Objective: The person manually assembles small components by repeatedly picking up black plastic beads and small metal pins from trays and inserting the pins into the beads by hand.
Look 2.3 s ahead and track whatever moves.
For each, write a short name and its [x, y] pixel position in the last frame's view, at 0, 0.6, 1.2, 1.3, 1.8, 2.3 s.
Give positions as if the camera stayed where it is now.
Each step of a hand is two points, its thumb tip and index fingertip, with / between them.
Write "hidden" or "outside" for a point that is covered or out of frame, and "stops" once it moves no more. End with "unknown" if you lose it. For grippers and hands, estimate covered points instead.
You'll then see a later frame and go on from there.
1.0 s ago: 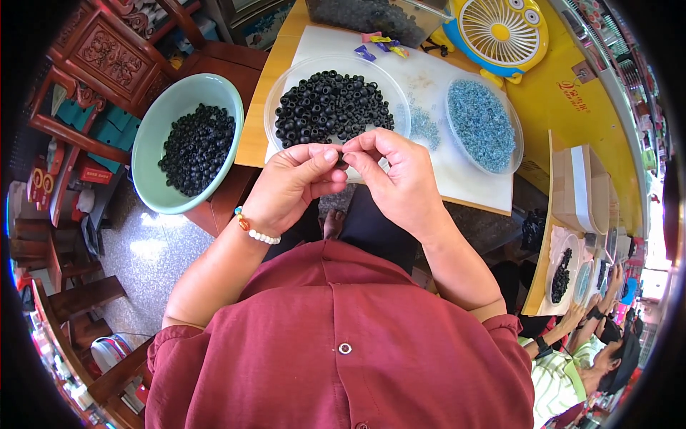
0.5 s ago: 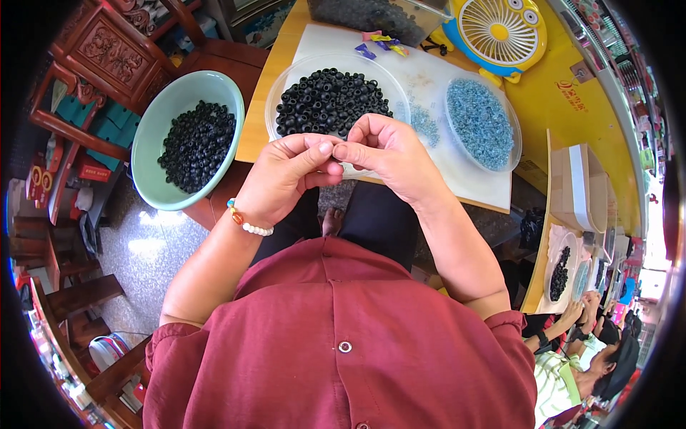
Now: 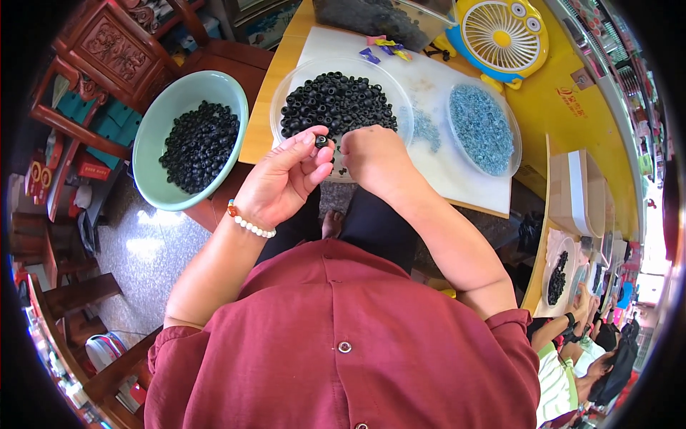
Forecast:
black plastic bead: [320, 142] [333, 152] [346, 164] stops
small dark metal pin: hidden [349, 142] [350, 158] [351, 158] hidden hidden
left hand: [307, 136]/[324, 128] [318, 147]/[334, 140] [329, 161]/[340, 154] stops
right hand: [354, 154]/[354, 152] [365, 137]/[357, 128] [364, 154]/[361, 148] [366, 154]/[363, 149] [361, 168]/[365, 156] [357, 169]/[363, 160]

